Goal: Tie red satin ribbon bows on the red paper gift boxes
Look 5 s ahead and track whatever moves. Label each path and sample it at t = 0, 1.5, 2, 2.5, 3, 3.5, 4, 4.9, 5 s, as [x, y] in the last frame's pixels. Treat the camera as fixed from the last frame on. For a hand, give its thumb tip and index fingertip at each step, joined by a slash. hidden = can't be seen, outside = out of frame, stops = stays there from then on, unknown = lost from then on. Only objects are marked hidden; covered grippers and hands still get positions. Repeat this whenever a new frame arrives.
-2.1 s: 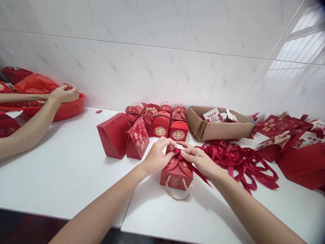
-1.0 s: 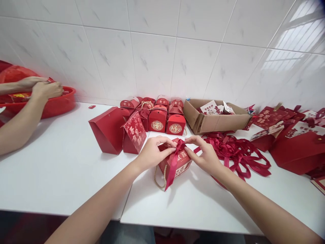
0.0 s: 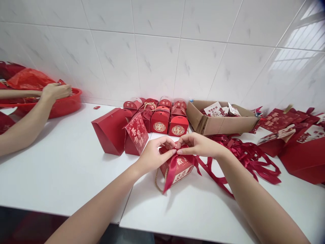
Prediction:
red satin ribbon bow: [177, 153] [177, 153] [177, 149] [177, 153] [177, 154] [176, 157] [182, 153] [184, 154] [185, 154]
left hand: [175, 150]/[176, 149] [172, 146]/[172, 146] [171, 147]/[174, 145] [171, 150]/[171, 151] [173, 149]/[168, 152] [171, 146]/[167, 150] [181, 148]/[169, 154] [185, 153]/[172, 157] [185, 154]/[172, 158]
right hand: [178, 152]/[178, 152] [179, 155]/[179, 153] [179, 147]/[180, 152] [182, 153]/[179, 155] [186, 153]/[178, 155] [187, 161]/[176, 162] [189, 153]/[186, 149] [189, 145]/[189, 148] [191, 145]/[191, 149]

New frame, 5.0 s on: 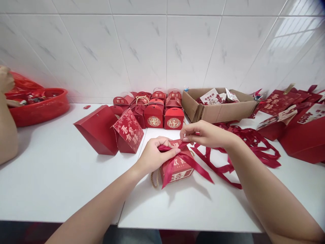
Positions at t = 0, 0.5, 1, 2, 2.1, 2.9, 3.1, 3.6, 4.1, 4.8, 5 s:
red satin ribbon bow: [179, 149] [178, 148] [181, 150] [177, 150] [177, 150] [172, 154] [171, 155] [169, 156] [174, 154] [175, 147] [175, 143]
left hand: [179, 149]/[165, 154] [178, 145]/[166, 154] [180, 149]/[164, 154] [175, 144]/[166, 151] [172, 141]/[169, 150] [163, 136]/[167, 144] [163, 136]/[163, 147] [161, 139]/[157, 148] [161, 136]/[163, 141] [165, 149]/[154, 158] [165, 149]/[154, 159]
right hand: [185, 139]/[185, 143] [184, 142]/[183, 146] [186, 147]/[190, 148] [190, 145]/[194, 146] [191, 139]/[192, 141] [172, 153]/[181, 154] [172, 155]/[182, 155] [172, 156]/[185, 155] [178, 139]/[188, 147] [172, 140]/[178, 144] [173, 136]/[179, 140]

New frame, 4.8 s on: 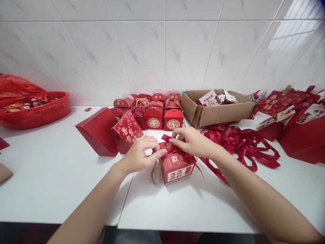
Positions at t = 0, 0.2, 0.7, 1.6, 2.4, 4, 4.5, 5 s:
red gift box with white label and rope handles: [177, 164] [175, 161] [177, 158] [179, 152] [179, 150] outside [285, 128] hidden
red satin ribbon bow: [174, 148] [174, 145] [175, 144] [180, 141] [179, 142] outside [290, 119] hidden
left hand: [165, 151]/[154, 159] [164, 150]/[153, 160] [163, 153]/[155, 153] [181, 164]/[190, 150] [179, 165]/[186, 158] [160, 146]/[160, 135] [160, 147]/[161, 135] [163, 149]/[160, 136]
right hand: [171, 141]/[177, 145] [172, 138]/[178, 141] [174, 134]/[180, 137] [190, 145]/[189, 138] [188, 137]/[189, 140] [317, 164]/outside [273, 122]/[314, 124] unknown

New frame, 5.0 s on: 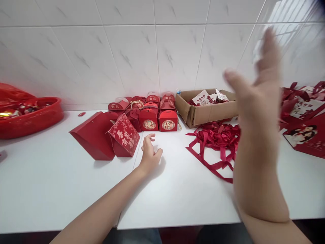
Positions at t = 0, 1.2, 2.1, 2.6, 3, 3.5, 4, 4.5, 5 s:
red gift box with round gold emblem: [168, 121] [168, 121] [174, 134] [170, 147] stops
red satin ribbon strip: hidden [203, 133] [247, 90] [167, 133] [170, 137] [174, 150] [167, 162] [187, 148] [189, 148]
left hand: [160, 149]/[156, 137] [165, 150]/[164, 134] [168, 138]/[161, 117] [168, 148]/[161, 141] [159, 136]/[162, 139] [163, 138]/[162, 145] [162, 142]/[158, 146] [158, 135]/[160, 131] [163, 139]/[164, 132]

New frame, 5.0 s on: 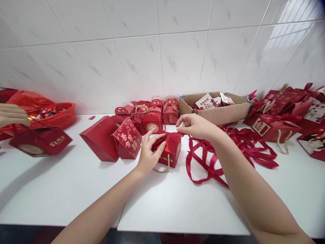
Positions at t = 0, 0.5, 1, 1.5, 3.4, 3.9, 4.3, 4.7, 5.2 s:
red gift box with round gold emblem: [168, 150] [168, 150] [168, 151] [168, 153] [169, 158] [168, 160] [171, 158] [174, 161] [175, 161]
red satin ribbon strip: [189, 152] [177, 139] [177, 140] [172, 140] [193, 142] [178, 151] [180, 155] [191, 162] [192, 163]
left hand: [164, 142]/[165, 136] [164, 143]/[166, 138] [164, 144]/[166, 138] [164, 146]/[167, 138] [154, 138]/[155, 143] [159, 142]/[153, 140] [154, 140]/[151, 136] [157, 143]/[154, 139] [157, 142]/[154, 139]
right hand: [180, 131]/[178, 129] [180, 136]/[177, 134] [183, 139]/[178, 138] [176, 139]/[173, 138] [205, 93]/[206, 89] [165, 128]/[163, 127] [163, 133]/[160, 131] [161, 136]/[157, 130] [164, 138]/[158, 131]

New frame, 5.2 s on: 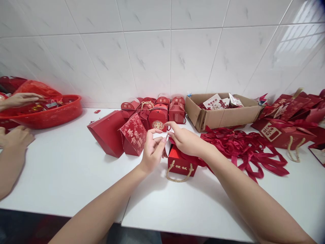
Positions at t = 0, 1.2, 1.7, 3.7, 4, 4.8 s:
red satin ribbon strip: [201, 163] [163, 129] [157, 112] [154, 122] [154, 111] [173, 106]
left hand: [166, 140]/[162, 136] [149, 109]/[147, 113] [113, 59]/[110, 63] [109, 89]/[91, 68] [123, 82]/[110, 61] [170, 63]/[166, 62]
right hand: [172, 136]/[166, 128] [206, 143]/[191, 132] [208, 145]/[198, 139] [224, 107]/[218, 109] [221, 102]/[208, 99] [224, 70]/[219, 76]

